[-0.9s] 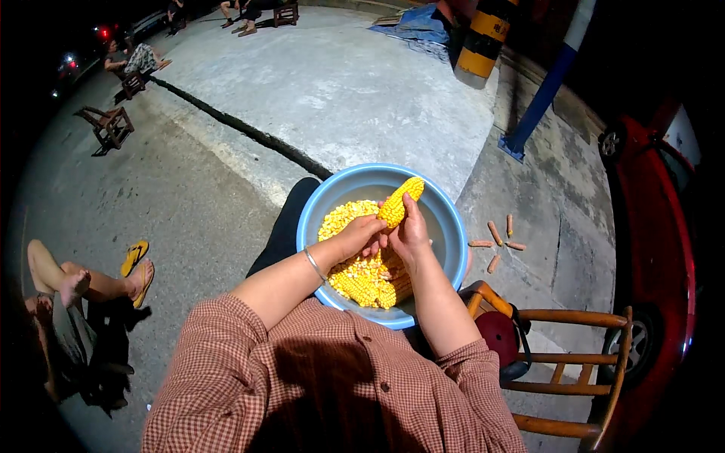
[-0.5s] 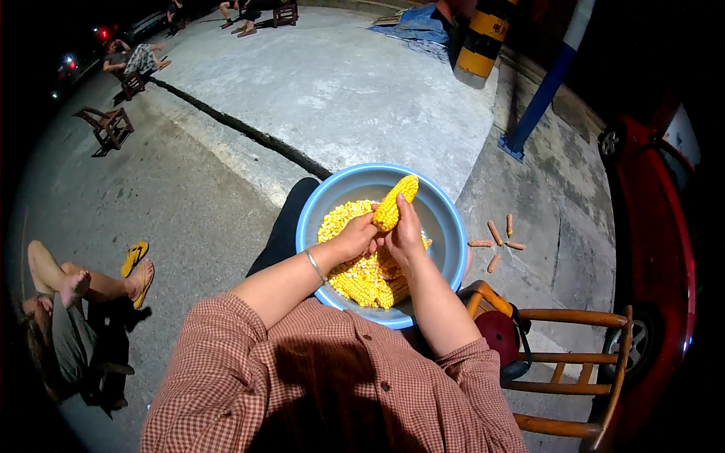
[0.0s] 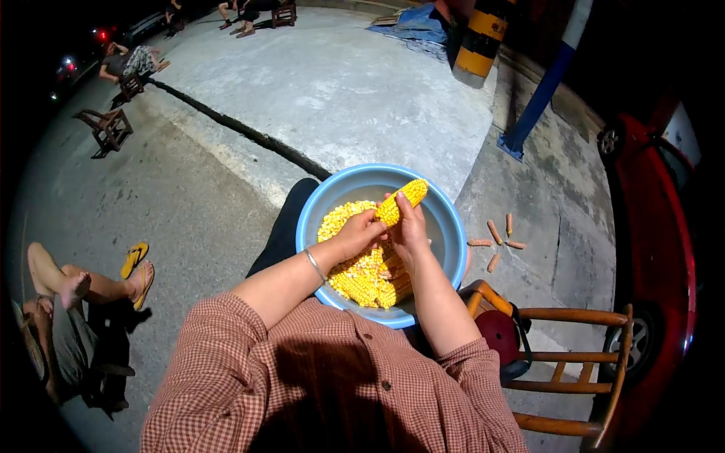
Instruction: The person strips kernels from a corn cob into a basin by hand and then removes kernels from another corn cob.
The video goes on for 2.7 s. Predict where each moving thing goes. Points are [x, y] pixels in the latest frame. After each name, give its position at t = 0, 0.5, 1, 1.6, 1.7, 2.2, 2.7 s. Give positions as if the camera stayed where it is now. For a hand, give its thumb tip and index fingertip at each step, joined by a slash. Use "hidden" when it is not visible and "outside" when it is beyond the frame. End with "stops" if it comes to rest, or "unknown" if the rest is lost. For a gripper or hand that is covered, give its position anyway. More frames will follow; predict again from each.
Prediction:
left hand: [384, 223]/[388, 225] [379, 232]/[388, 233] [383, 224]/[390, 232] [382, 229]/[389, 229] [383, 226]/[389, 229] [380, 209]/[386, 216] [384, 217]/[386, 233]

